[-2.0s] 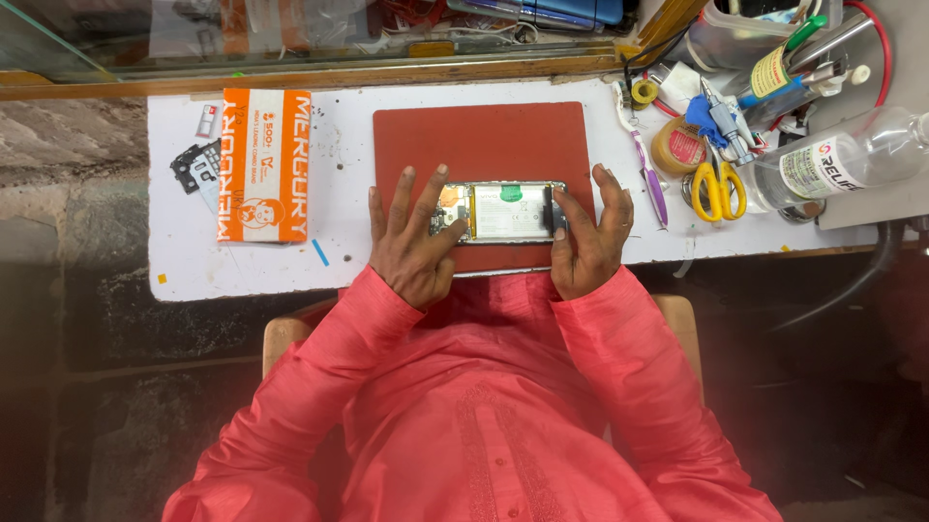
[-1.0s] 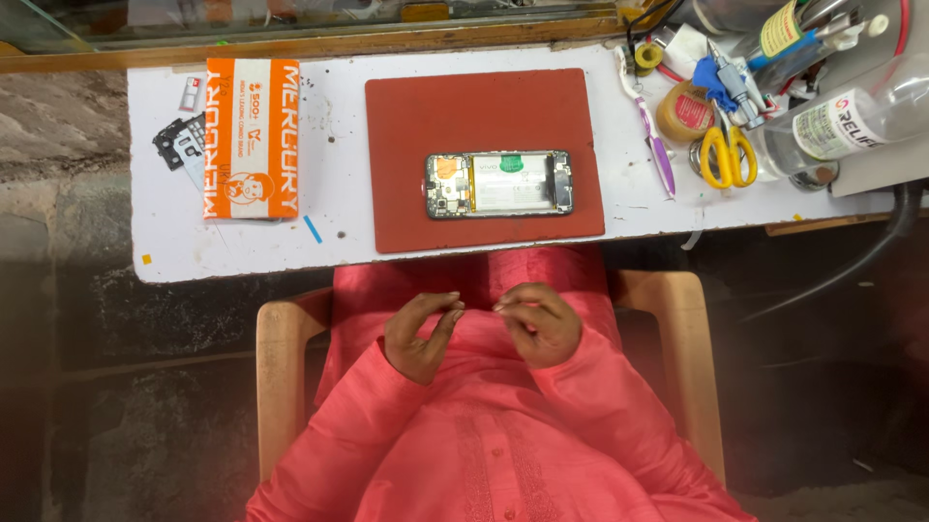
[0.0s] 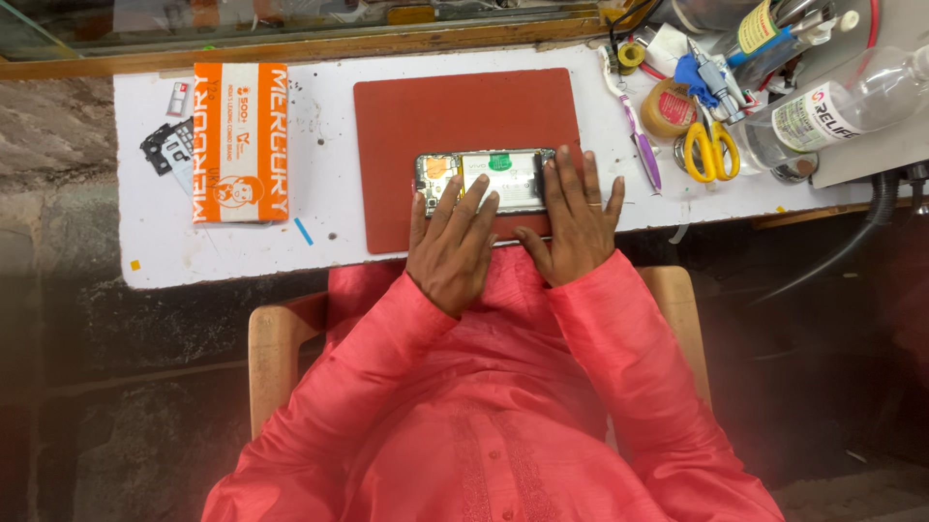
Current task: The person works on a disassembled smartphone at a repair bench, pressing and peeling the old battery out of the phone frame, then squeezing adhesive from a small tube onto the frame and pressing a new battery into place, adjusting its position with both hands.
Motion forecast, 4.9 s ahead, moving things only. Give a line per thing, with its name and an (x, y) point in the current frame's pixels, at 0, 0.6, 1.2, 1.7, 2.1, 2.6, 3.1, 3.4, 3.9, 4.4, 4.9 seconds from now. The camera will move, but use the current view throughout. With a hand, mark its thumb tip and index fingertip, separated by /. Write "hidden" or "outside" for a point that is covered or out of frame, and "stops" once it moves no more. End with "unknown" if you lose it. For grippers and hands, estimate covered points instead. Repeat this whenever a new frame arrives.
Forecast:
left hand: (487, 238)/(490, 197) (484, 245)/(486, 197) (496, 227)/(479, 145) (498, 221)/(493, 158) (490, 207)/(490, 167) (439, 205)/(441, 194) (370, 227)/(357, 204) (372, 227)/(362, 204) (377, 225)/(369, 203) stops
right hand: (512, 227)/(552, 163) (485, 247)/(524, 172) (508, 219)/(517, 139) (507, 222)/(507, 160) (511, 219)/(508, 163) (526, 191)/(527, 166) (552, 178)/(555, 169) (555, 190)/(563, 178) (485, 165)/(481, 163) (458, 141)/(457, 150) (450, 131)/(455, 144)

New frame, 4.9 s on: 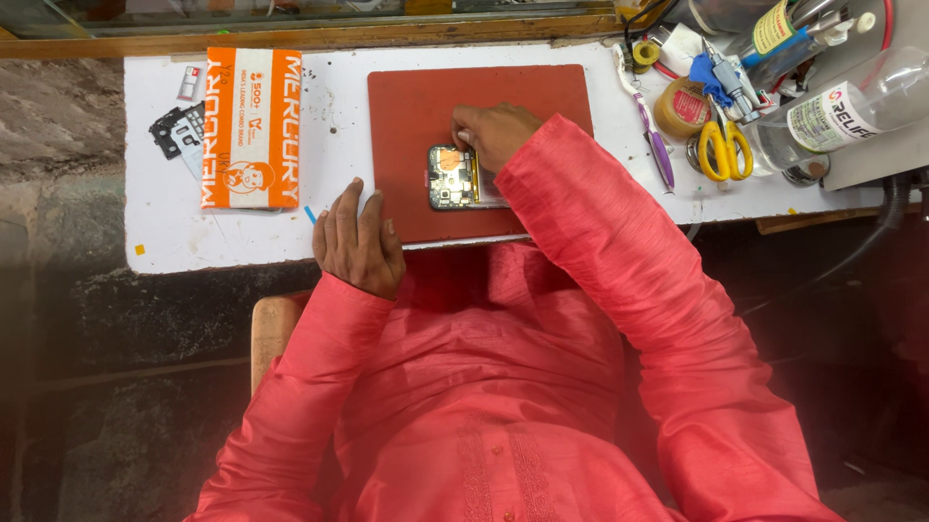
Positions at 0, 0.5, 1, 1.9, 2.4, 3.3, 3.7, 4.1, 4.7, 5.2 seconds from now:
white phone battery with green pull tab: (485, 186) (485, 186) (485, 186) (501, 175) (504, 175) (504, 176) (542, 95) (550, 95) stops
left hand: (387, 219)/(376, 194) (385, 217)/(375, 193) (387, 218)/(374, 193) (489, 210)/(477, 130) (490, 211)/(471, 124) (489, 208)/(472, 129) (490, 211)/(468, 120) (486, 210)/(467, 124) (472, 209)/(450, 128) (467, 202)/(442, 128)
right hand: (458, 130)/(463, 142) (468, 134)/(464, 146) (469, 128)/(467, 140) (510, 154)/(507, 144) (515, 143)/(512, 132) (521, 140)/(519, 128) (549, 33)/(549, 20) (573, 47)/(564, 26) (715, 219)/(722, 208) (680, 235)/(705, 234)

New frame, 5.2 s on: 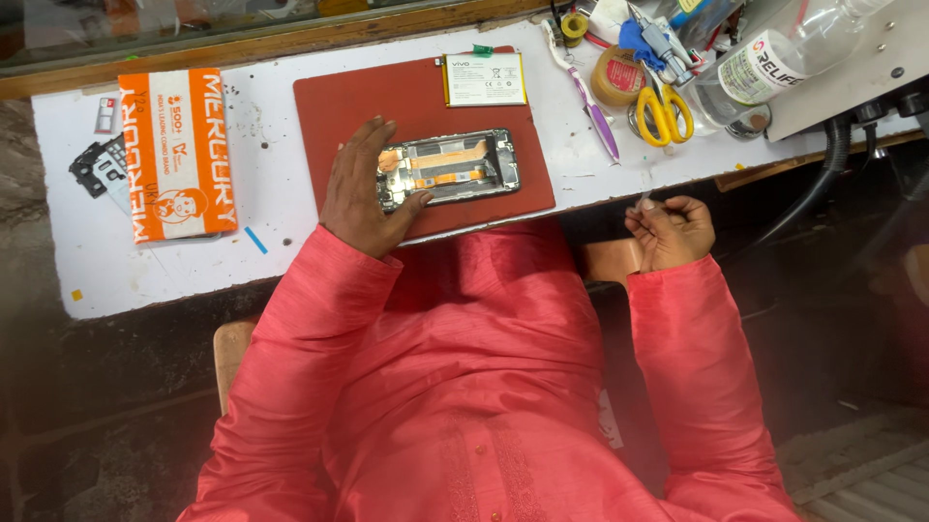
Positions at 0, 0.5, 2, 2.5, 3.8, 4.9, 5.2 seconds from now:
small translucent plastic strip: (643, 203) (623, 206) hidden hidden hidden hidden hidden
left hand: (427, 197)/(388, 127) (422, 185)/(396, 137) (423, 200)/(428, 187) (436, 225)/(451, 190) (454, 225)/(464, 187) stops
right hand: (647, 202)/(671, 198) (633, 213)/(671, 196) (489, 185)/(479, 157) (483, 181)/(477, 155) (508, 196)/(487, 184) (497, 194)/(487, 183) (499, 192)/(496, 187)

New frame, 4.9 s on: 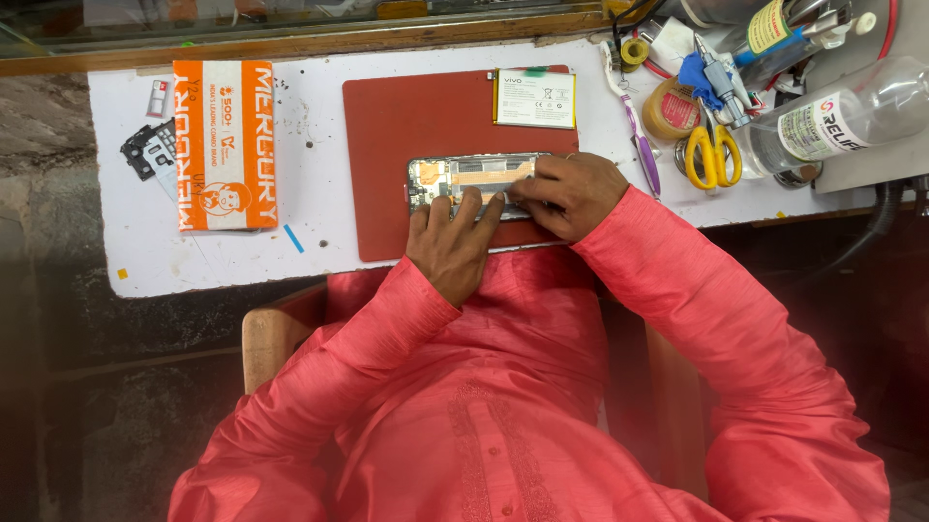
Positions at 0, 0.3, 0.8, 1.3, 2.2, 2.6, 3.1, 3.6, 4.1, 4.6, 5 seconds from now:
right hand: (527, 203)/(518, 191) (529, 200)/(526, 195) (526, 201)/(521, 184) (517, 201)/(513, 191) (515, 203)/(502, 186) (515, 197)/(513, 190) (527, 193)/(518, 186) (525, 195)/(524, 193) (528, 194)/(525, 186) (535, 192)/(533, 178) (533, 193)/(534, 179)

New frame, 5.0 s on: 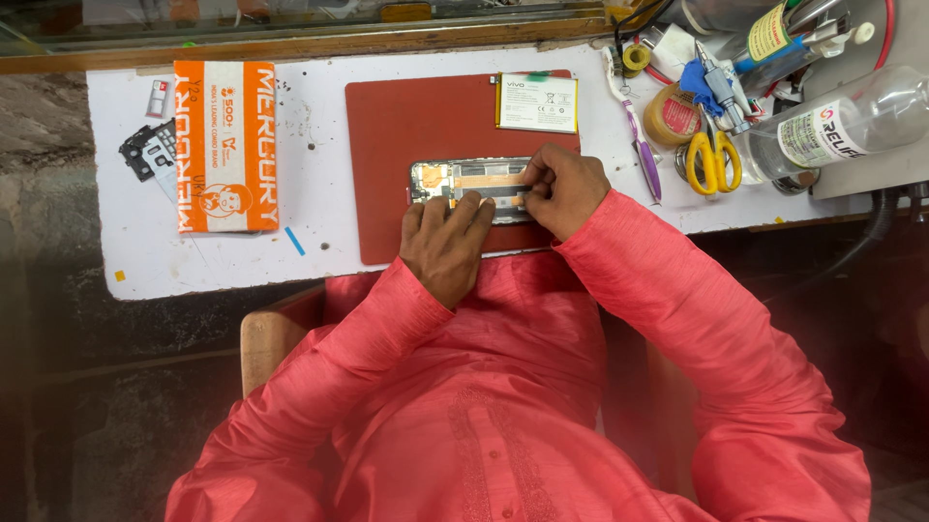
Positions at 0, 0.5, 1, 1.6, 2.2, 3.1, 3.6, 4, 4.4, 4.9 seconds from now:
left hand: (471, 226)/(487, 197) (487, 220)/(512, 192) (483, 224)/(508, 194) (488, 230)/(497, 194) (467, 223)/(467, 188) (472, 224)/(465, 198) (465, 225)/(464, 196) (467, 230)/(467, 194) (467, 224)/(467, 193) (417, 232)/(410, 203)
right hand: (533, 197)/(534, 183) (534, 196)/(537, 183) (532, 199)/(532, 188) (534, 210)/(522, 201) (532, 219)/(518, 196) (539, 221)/(521, 195) (542, 219)/(519, 196) (516, 211)/(511, 185) (497, 208)/(497, 193) (544, 207)/(550, 196)

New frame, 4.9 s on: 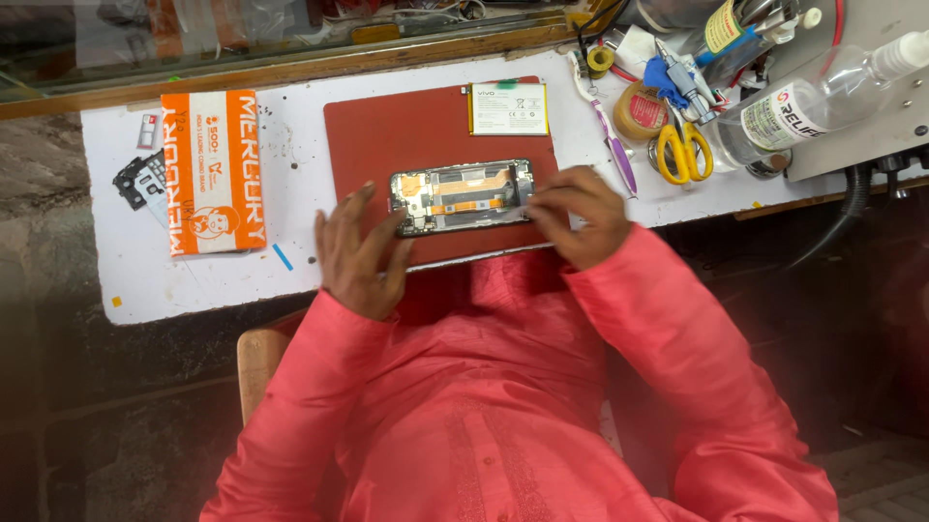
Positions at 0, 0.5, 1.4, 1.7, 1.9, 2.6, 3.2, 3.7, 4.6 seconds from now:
small translucent plastic strip: (520, 212) (748, 222) hidden hidden hidden (698, 247) hidden hidden hidden
small white adhesive tube: (690, 87) (690, 87) (690, 87) (690, 87) (690, 87) (690, 87) (690, 87) (675, 61) (543, 252)
left hand: (407, 244)/(399, 215) (377, 296)/(380, 284) (443, 304)/(427, 273) (478, 234)/(446, 179) (479, 238)/(443, 181) (475, 256)/(448, 219) (467, 249)/(441, 212) (459, 240)/(436, 205) (478, 308)/(453, 260)
right hand: (530, 210)/(534, 198) (759, 232)/(767, 228) (685, 249)/(705, 223) (682, 247)/(693, 239) (696, 250)/(704, 228) (717, 243)/(709, 227) (741, 199)/(743, 189) (695, 95)/(692, 71) (584, 255)/(578, 239)

